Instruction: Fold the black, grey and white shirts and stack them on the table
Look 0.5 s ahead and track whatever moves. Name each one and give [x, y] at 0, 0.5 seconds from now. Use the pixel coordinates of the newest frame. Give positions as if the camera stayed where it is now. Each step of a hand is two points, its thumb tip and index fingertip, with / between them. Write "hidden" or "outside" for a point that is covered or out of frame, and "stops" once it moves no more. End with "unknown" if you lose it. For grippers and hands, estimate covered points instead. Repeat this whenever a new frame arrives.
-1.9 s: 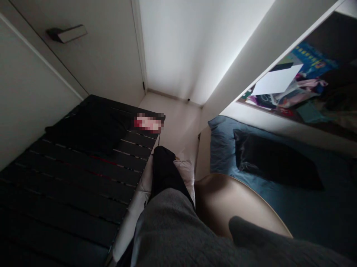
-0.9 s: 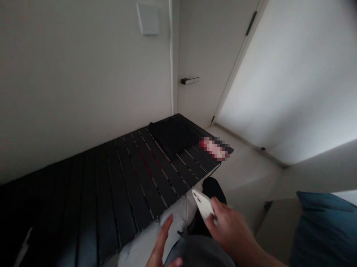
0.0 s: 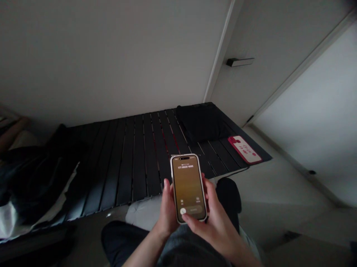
right hand: [186, 215]/[195, 178] [204, 199]/[193, 182]

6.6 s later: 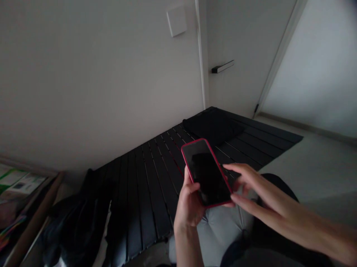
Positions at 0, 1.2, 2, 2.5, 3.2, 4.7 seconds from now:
red-cased phone: [206, 174] [193, 180] [197, 182] [201, 182] [201, 184] [191, 185]
left hand: [201, 184]/[193, 160] [170, 187]/[178, 168] [171, 188]/[180, 169] [171, 186]/[179, 165] [174, 190]/[174, 166] [164, 195]/[166, 169]
right hand: [236, 196]/[225, 172] [201, 208]/[194, 175] [206, 194]/[194, 181] [210, 163]/[190, 170] unknown

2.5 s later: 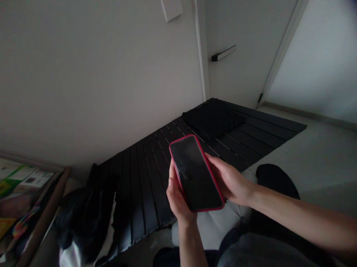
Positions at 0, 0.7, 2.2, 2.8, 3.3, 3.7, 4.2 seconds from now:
red-cased phone: [196, 174] [197, 176] [186, 177] stops
left hand: [167, 178]/[175, 158] [169, 182]/[171, 159] [160, 186]/[162, 161] [161, 186]/[164, 160] [174, 185]/[164, 160] [180, 187]/[166, 159] [179, 189]/[164, 161]

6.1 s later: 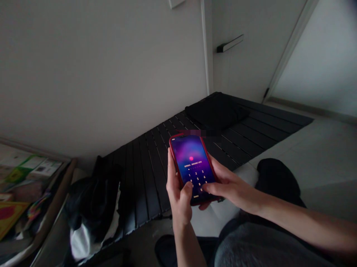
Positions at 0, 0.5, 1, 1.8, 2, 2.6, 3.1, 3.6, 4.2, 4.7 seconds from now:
right hand: [201, 189]/[192, 154] [202, 189]/[193, 153] [207, 190]/[194, 152] [204, 196]/[191, 154] [205, 194]/[190, 153] [203, 194]/[189, 154] [205, 189]/[192, 153] [203, 161]/[191, 152] [201, 185]/[191, 153] [200, 188]/[191, 153]

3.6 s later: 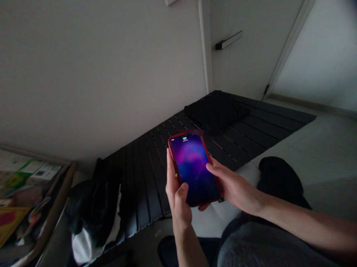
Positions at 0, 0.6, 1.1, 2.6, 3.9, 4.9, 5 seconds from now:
right hand: [204, 163]/[191, 153] [203, 189]/[191, 155] [201, 192]/[191, 155] [198, 189]/[190, 155] [207, 187]/[194, 153] [201, 191]/[192, 153] [201, 193]/[192, 153]

